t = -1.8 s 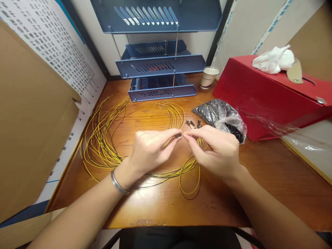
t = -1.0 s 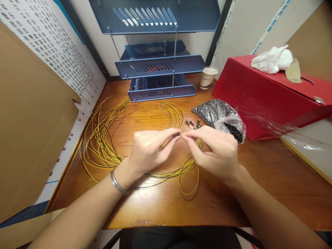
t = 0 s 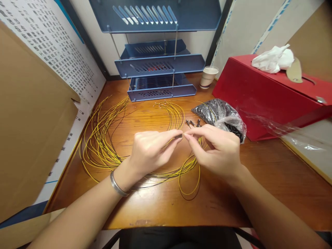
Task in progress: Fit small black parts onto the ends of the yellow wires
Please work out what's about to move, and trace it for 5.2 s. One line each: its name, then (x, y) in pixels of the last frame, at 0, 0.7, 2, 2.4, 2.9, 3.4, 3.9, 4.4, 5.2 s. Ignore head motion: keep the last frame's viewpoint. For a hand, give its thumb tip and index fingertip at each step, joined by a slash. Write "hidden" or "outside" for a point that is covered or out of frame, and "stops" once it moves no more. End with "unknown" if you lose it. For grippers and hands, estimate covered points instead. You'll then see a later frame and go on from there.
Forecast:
thin yellow wire: (190, 194) (190, 196) (191, 193) (190, 193) (201, 183) (200, 177) stops
left hand: (178, 139)/(181, 135) (177, 139)/(180, 135) (175, 135)/(182, 133) (180, 137)/(181, 136) (175, 132)/(175, 133) (176, 134)/(177, 134) (178, 138)/(180, 132) (178, 137)/(180, 134) (177, 134)/(178, 138)
right hand: (189, 135)/(186, 137) (188, 137)/(185, 139) (189, 135)/(185, 135) (187, 136)/(183, 135) (187, 128)/(186, 129) (185, 133)/(184, 135) (187, 132)/(185, 133) (187, 132)/(185, 134) (187, 135)/(184, 136)

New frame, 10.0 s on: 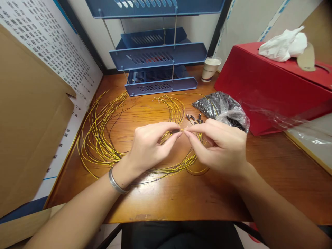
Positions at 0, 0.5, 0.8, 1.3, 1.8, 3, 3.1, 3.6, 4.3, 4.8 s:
right hand: (190, 131)/(187, 133) (188, 132)/(185, 134) (187, 132)/(185, 134) (185, 135)/(185, 131) (190, 131)/(193, 134) stops

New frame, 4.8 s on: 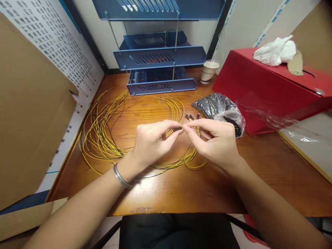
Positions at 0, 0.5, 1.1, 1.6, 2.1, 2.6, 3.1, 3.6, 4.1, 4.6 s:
small black sleeve part: (178, 129) (178, 130) (178, 128) (178, 129) (177, 127) (180, 123) (182, 128) (181, 130) (177, 139) (178, 139)
thin yellow wire: (196, 167) (194, 169) (192, 170) (193, 171) (193, 171) (195, 170) (194, 173) (172, 123) (172, 135) (161, 123)
left hand: (181, 131)/(180, 128) (180, 132)/(178, 130) (180, 132)/(178, 129) (179, 131)/(179, 128) (176, 129)/(178, 126) (177, 128)/(178, 124) (179, 130)/(178, 130) (162, 111)/(158, 117) (177, 132)/(163, 142) (145, 97)/(142, 119)
right hand: (188, 128)/(184, 129) (185, 131)/(185, 134) (186, 131)/(189, 134) (185, 130)/(189, 133) (185, 130)/(187, 133) (185, 127)/(186, 129) (182, 132)/(179, 130) (182, 134)/(182, 134) (177, 141)/(175, 142) (179, 142)/(178, 144)

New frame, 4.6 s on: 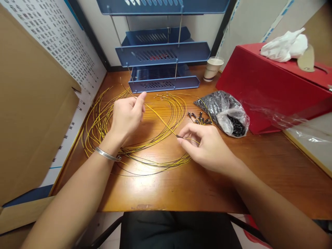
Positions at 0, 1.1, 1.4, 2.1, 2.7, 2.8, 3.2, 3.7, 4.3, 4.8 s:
thin yellow wire: (162, 120) (167, 125) (169, 125) (172, 129) (168, 123) (170, 125) (170, 131) (162, 124) (168, 128) (172, 132)
left hand: (147, 93)/(144, 116) (164, 112)/(152, 128) (169, 112)/(156, 131) (173, 121)/(160, 139) (176, 127)/(157, 140) (177, 130)/(160, 141) (169, 126)/(152, 138) (152, 111)/(144, 127) (171, 116)/(155, 125) (171, 135)/(172, 137)

